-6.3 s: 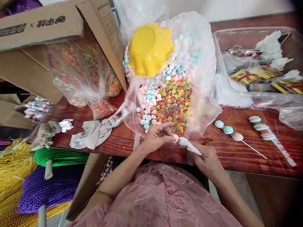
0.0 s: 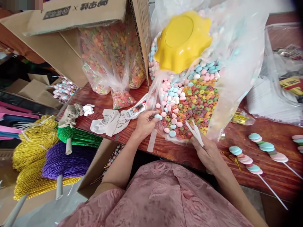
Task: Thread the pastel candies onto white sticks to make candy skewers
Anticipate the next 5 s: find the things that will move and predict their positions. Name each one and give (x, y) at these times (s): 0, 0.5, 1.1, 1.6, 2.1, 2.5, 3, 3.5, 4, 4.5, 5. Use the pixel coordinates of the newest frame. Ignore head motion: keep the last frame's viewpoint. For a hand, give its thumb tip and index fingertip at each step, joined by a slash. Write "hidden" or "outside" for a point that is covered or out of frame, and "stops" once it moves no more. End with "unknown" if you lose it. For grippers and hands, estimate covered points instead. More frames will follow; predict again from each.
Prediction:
bundle of white sticks: (196, 134) (199, 136) (201, 144) (198, 150) (195, 151) (228, 142) (215, 143) (199, 143) (211, 143) (196, 145) (199, 140)
pastel candy skewer: hidden hidden (190, 138) (187, 137) (187, 142) (209, 138) (206, 141) (195, 142) (197, 139) (195, 141) (194, 139)
blue pastel candy: (158, 117) (174, 135) (181, 129) (179, 126) (183, 129) (208, 137) (206, 141) (195, 142) (197, 139) (194, 140) (193, 139)
left hand: (161, 118)/(162, 112) (172, 140)/(176, 142) (186, 136)/(184, 126) (182, 132)/(180, 123) (180, 135)/(188, 133) (191, 137)/(198, 129) (181, 131)/(183, 130) (176, 131)/(177, 130) (189, 129)/(189, 128) (185, 131)/(188, 130) (184, 131)/(190, 128)
right hand: (191, 138)/(187, 128) (197, 139)/(190, 135) (196, 147)/(196, 157) (200, 152)/(186, 143) (193, 151)/(184, 149) (206, 144)/(207, 155) (208, 148)/(211, 158) (202, 150)/(201, 157) (201, 148)/(204, 158) (202, 149)/(200, 156) (197, 145)/(198, 153)

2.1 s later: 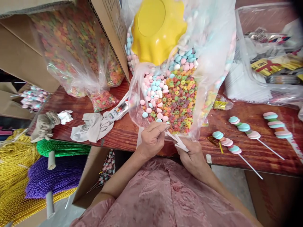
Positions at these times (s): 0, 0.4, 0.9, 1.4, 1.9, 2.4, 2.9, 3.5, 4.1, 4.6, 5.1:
bundle of white sticks: (180, 143) (209, 130) (199, 132) (184, 134) (194, 133) (182, 137) (185, 132) (194, 134) (205, 136) stops
pastel candy skewer: (172, 136) (192, 128) (191, 132) (181, 134) (182, 131) (180, 133) (179, 132) (181, 133) (188, 128) stops
blue pastel candy: (167, 124) (192, 127) (191, 132) (181, 134) (182, 131) (180, 132) (179, 132) (183, 130) (188, 128) stops
left hand: (164, 130)/(172, 127) (175, 130)/(181, 121) (167, 125)/(169, 123) (162, 126)/(164, 125) (172, 123)/(172, 122) (169, 125)/(172, 123) (168, 126)/(174, 121) (181, 129)/(180, 127) (158, 111)/(159, 114) (160, 103)/(162, 106) (163, 101)/(163, 106)
right hand: (179, 144)/(170, 143) (191, 135)/(192, 145) (193, 138)/(197, 147) (188, 141)/(188, 148) (187, 139)/(190, 148) (187, 140)/(187, 147) (183, 137)/(184, 145) unknown

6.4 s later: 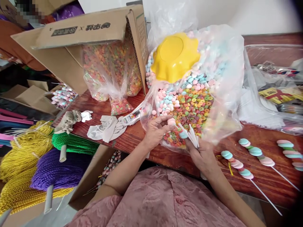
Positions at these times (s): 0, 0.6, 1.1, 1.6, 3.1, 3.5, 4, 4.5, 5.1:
bundle of white sticks: (193, 137) (188, 149) (185, 146) (198, 140) (225, 148) (225, 146) (206, 150) (207, 152) (226, 152)
pastel candy skewer: (184, 134) (184, 141) (181, 143) (186, 139) (205, 140) (207, 139) (200, 143) (200, 141) (208, 143)
blue pastel candy: (184, 134) (184, 141) (185, 140) (185, 139) (205, 140) (207, 139) (200, 143) (198, 142) (208, 143)
pink pastel candy: (171, 122) (172, 128) (177, 131) (184, 132) (201, 133) (202, 130) (194, 134) (192, 134) (204, 135)
left hand: (176, 126)/(174, 118) (175, 130)/(174, 126) (175, 132)/(180, 130) (181, 136)/(187, 130) (197, 109)/(194, 115) (201, 119)/(197, 111) (191, 130)/(197, 126) (199, 129)/(195, 129) (170, 128)/(171, 124)
right hand: (187, 141)/(191, 151) (194, 153)/(184, 150) (185, 150)/(182, 155) (185, 143)/(187, 154) (208, 145)/(206, 155) (209, 145)/(211, 156) (209, 157)/(200, 153) (204, 153)/(194, 147) (207, 150)/(206, 155)

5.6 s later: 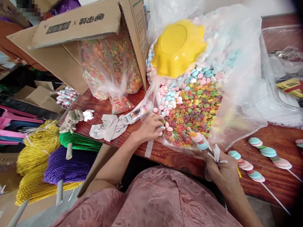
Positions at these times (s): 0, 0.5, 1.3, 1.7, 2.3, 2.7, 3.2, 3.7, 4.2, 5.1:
bundle of white sticks: (216, 154) (207, 157) (196, 157) (190, 153) (194, 152) (193, 151) (198, 158) (198, 154) (283, 168) (271, 159)
pastel candy skewer: (203, 145) (196, 146) (192, 148) (193, 146) (192, 146) (193, 145) (195, 147) (200, 146) (276, 157) (260, 159)
blue pastel candy: (203, 145) (196, 146) (192, 148) (192, 146) (192, 146) (192, 147) (193, 147) (196, 145) hidden hidden
pink pastel candy: (197, 137) (190, 140) (185, 142) (185, 140) (185, 140) (185, 139) (187, 139) (191, 138) (268, 149) (252, 151)
pale blue and pink candy: (162, 128) (170, 124) (174, 129) (179, 132) (175, 129) (178, 130) (183, 129) (190, 130) (261, 141) (254, 140)
left hand: (163, 129)/(164, 131) (172, 127)/(173, 121) (177, 133)/(173, 125) (179, 135)/(180, 131) (175, 131)/(173, 125) (179, 136)/(180, 129) (181, 133)/(183, 129) (185, 138)/(191, 129) (197, 150)/(204, 146) (162, 151)/(167, 151)
right hand: (207, 155)/(202, 157) (205, 158)/(193, 152) (202, 162)/(190, 154) (202, 160)/(192, 155) (203, 159)/(192, 156) (200, 157)/(192, 156) (199, 159)/(190, 159) (201, 159)/(193, 160) (271, 171)/(260, 164) (255, 163)/(256, 150)

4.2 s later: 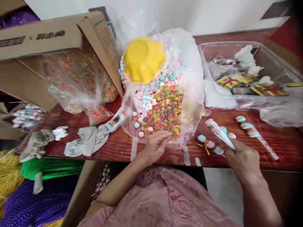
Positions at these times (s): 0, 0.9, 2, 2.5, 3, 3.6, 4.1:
bundle of white sticks: (224, 138) (218, 134) (222, 136) hidden hidden (170, 132) (171, 133)
pastel candy skewer: (218, 131) (213, 136) hidden (225, 137) stops
pink pastel candy: (214, 127) (207, 131) hidden (221, 130) stops
pale blue and pink candy: (209, 122) (207, 123) hidden (218, 123) stops
left hand: (168, 140)/(172, 136) (140, 151)/(144, 148) (138, 135)/(139, 138) (148, 131)/(151, 134) (152, 128)/(154, 129) (147, 126)/(153, 125) (153, 128)/(154, 120)
right hand: (219, 143)/(214, 139) (211, 140)/(210, 130) (197, 133)/(190, 123) unknown

